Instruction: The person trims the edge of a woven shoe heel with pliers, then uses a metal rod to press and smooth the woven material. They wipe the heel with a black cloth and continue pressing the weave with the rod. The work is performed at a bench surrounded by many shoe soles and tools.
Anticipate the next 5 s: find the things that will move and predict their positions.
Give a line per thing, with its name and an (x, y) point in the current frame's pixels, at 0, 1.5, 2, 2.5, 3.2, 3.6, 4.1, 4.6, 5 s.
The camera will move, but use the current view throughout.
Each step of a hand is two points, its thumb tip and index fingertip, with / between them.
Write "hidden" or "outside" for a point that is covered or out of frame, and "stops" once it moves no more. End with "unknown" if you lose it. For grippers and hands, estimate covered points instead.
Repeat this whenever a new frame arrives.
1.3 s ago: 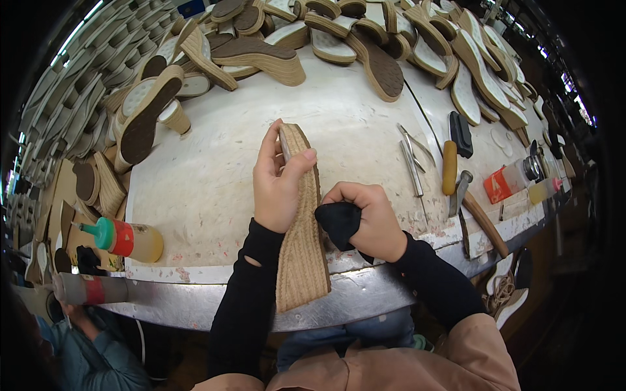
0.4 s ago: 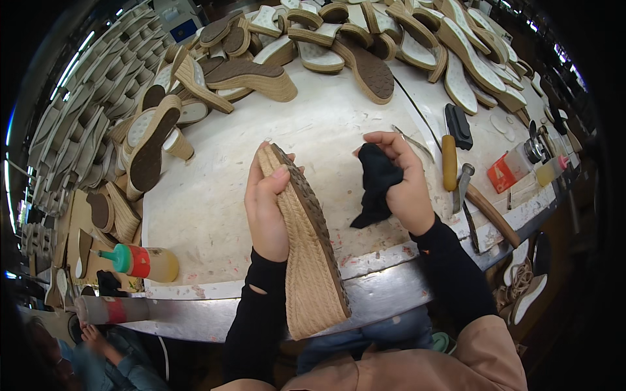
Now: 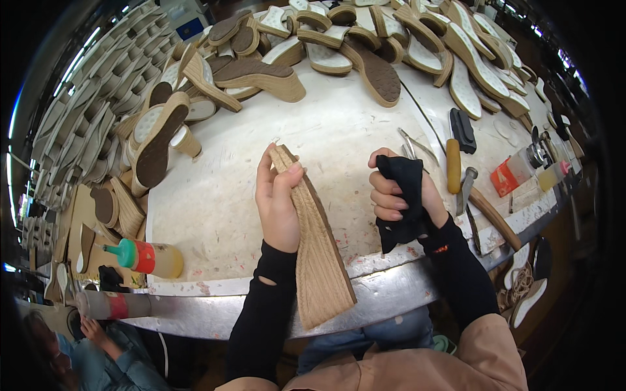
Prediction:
black cloth: (403, 198) (540, 173) (410, 226) (351, 244) (346, 244) (343, 244) (344, 244) (345, 246) (371, 233)
left hand: (292, 169)/(279, 147) (293, 162)/(294, 147) (315, 161)/(299, 141) (316, 164)/(299, 144) (317, 163)/(297, 147) unknown
right hand: (388, 155)/(374, 162) (538, 151)/(537, 144) (394, 216)/(402, 189) (332, 240)/(344, 213) (327, 234)/(342, 218) (325, 233)/(341, 216) (328, 234)/(344, 220) (330, 233)/(345, 226) (344, 216)/(357, 210)

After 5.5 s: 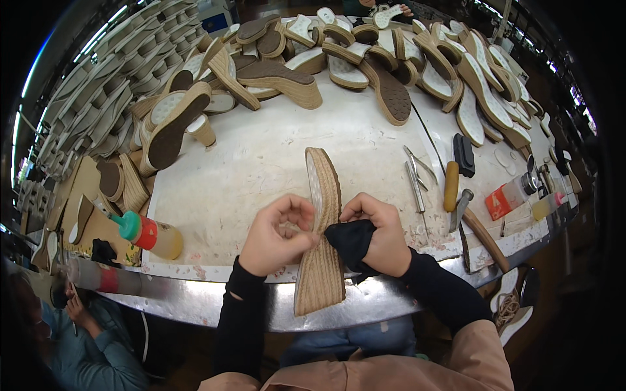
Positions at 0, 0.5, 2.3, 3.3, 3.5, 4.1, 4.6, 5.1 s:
black cloth: (351, 242) (347, 243) (345, 250) (376, 231) (367, 237) (350, 249) (353, 248) (379, 228)
left hand: (314, 236)/(314, 208) (319, 241)/(318, 228) (319, 242)/(321, 233) (320, 241)/(320, 231) (319, 240)/(320, 229) (318, 240)/(320, 229) (319, 239)/(321, 231) (331, 254)/(323, 219)
right hand: (336, 231)/(346, 224) (331, 229)/(344, 224) (333, 235)/(341, 231) (354, 209)/(361, 204) (350, 224)/(355, 214) (336, 233)/(339, 226) (339, 230)/(345, 225) (359, 211)/(358, 186)

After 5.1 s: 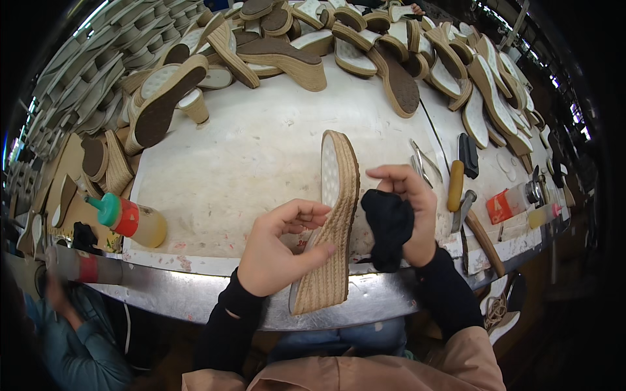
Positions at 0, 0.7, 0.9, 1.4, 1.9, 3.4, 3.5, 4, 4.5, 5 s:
woven wedge shoe sole: (333, 229) (318, 192) (259, 197) (286, 202) (319, 74) (350, 55) (374, 54) (328, 57) (367, 47) (329, 58)
black cloth: (387, 225) (384, 221) (366, 271) (389, 254) (471, 265) (440, 287) (439, 288) (455, 264) (433, 283) (438, 265)
left hand: (333, 249)/(324, 210) (271, 194)/(264, 152) (285, 215)/(259, 149) (227, 228)/(285, 163) (54, 96)/(288, 9) unknown
right hand: (367, 204)/(367, 177) (365, 194)/(372, 168) (341, 246)/(331, 205) (355, 230)/(343, 227) (429, 224)/(397, 202) (411, 257)/(400, 218) (407, 255)/(407, 222) (420, 214)/(384, 204) (406, 249)/(393, 225) (415, 212)/(390, 203)

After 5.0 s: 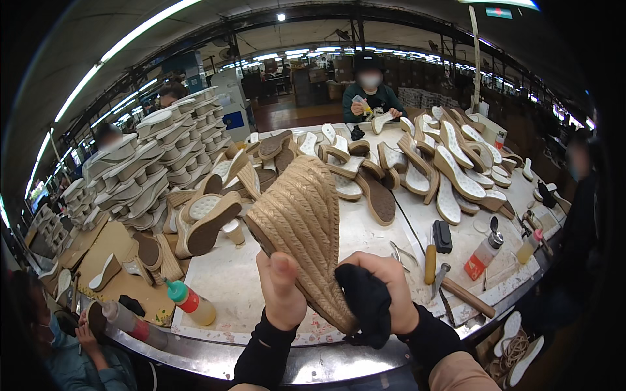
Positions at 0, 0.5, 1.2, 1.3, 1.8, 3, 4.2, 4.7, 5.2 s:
woven wedge shoe sole: (301, 235) (304, 242) (321, 231) (324, 228) (327, 228) (325, 229) (333, 233) (333, 232) (323, 236)
black cloth: (366, 301) (399, 294) (370, 308) (365, 304) (370, 300) (383, 300) (382, 301) (379, 298) (389, 293)
left hand: (270, 260)/(294, 212) (239, 249)/(303, 214) (318, 274)/(325, 233) (324, 273)/(324, 234) (341, 271)/(326, 227) (335, 282)/(323, 230) (344, 285)/(321, 223) (345, 275)/(323, 219) (309, 258)/(322, 224)
right hand: (344, 279)/(338, 278) (365, 261)/(350, 272) (351, 290)/(349, 281) (350, 286)/(349, 276) (351, 285)/(348, 272) (351, 282)/(345, 283) (350, 283)/(346, 284) (349, 280)/(347, 282) (352, 268)/(349, 277)

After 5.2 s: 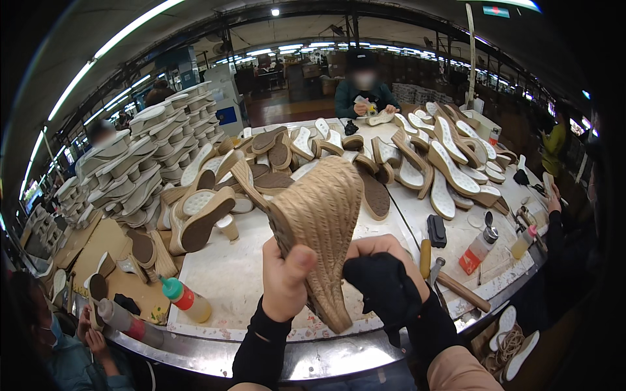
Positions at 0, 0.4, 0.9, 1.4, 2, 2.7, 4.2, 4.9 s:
woven wedge shoe sole: (319, 230) (307, 234) (310, 235) (329, 229) (324, 231) (307, 236) (271, 241) (234, 230)
black cloth: (385, 287) (388, 286) (386, 293) (370, 294) (384, 288) (359, 258) (343, 256) (343, 256)
metal pliers: hidden hidden hidden hidden hidden hidden (386, 238) (335, 282)
left hand: (306, 252)/(318, 218) (258, 239)/(303, 199) (270, 229)/(316, 212) (333, 251)/(329, 227) (305, 239)/(320, 222) (261, 236)/(306, 207) (213, 236)/(248, 189) (202, 257)/(203, 196)
right hand: (348, 262)/(345, 271) (360, 251)/(353, 255) (349, 272)/(344, 272) (350, 276)/(349, 272) (350, 264)/(347, 271) (365, 233)/(355, 212) (388, 244)/(390, 246) (341, 271)/(333, 298)

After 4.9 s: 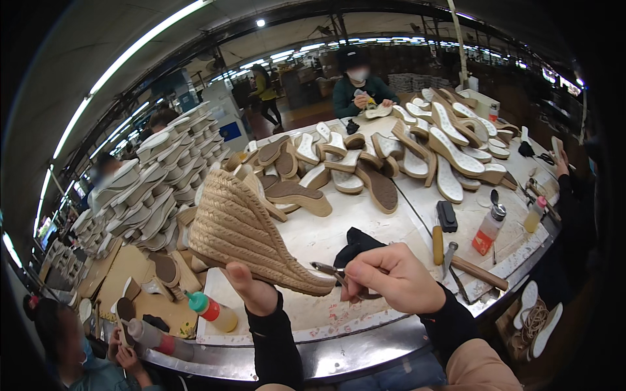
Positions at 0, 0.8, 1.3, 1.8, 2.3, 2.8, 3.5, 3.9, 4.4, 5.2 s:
woven wedge shoe sole: (246, 239) (254, 243) (262, 243) (253, 244) (325, 287) (347, 292) (347, 292) (347, 292) (347, 292) (334, 304)
metal pliers: (337, 275) (326, 277) (329, 273) (386, 239) (355, 257) (329, 269) (341, 255) (364, 252) stops
metal rod tool: (406, 261) (406, 261) (406, 261) (406, 261) (406, 261) (406, 261) (406, 261) (406, 261) (406, 261) (400, 248)
left hand: (220, 267)/(216, 214) (234, 288)/(221, 217) (245, 292)/(224, 223) (217, 258)/(229, 213) (294, 264)/(308, 259) (307, 269)/(309, 262) (276, 264)/(281, 266) (261, 271)/(258, 274) (307, 288)/(294, 278) (339, 313)/(318, 290)
right hand: (348, 265)/(345, 292) (336, 271)/(337, 298) (336, 267)/(343, 294) (393, 229)/(384, 256) (357, 244)/(352, 263) (339, 271)/(345, 279) (346, 257)/(346, 268) (352, 256)/(359, 262) (359, 258)/(366, 259) (405, 254)/(406, 240)

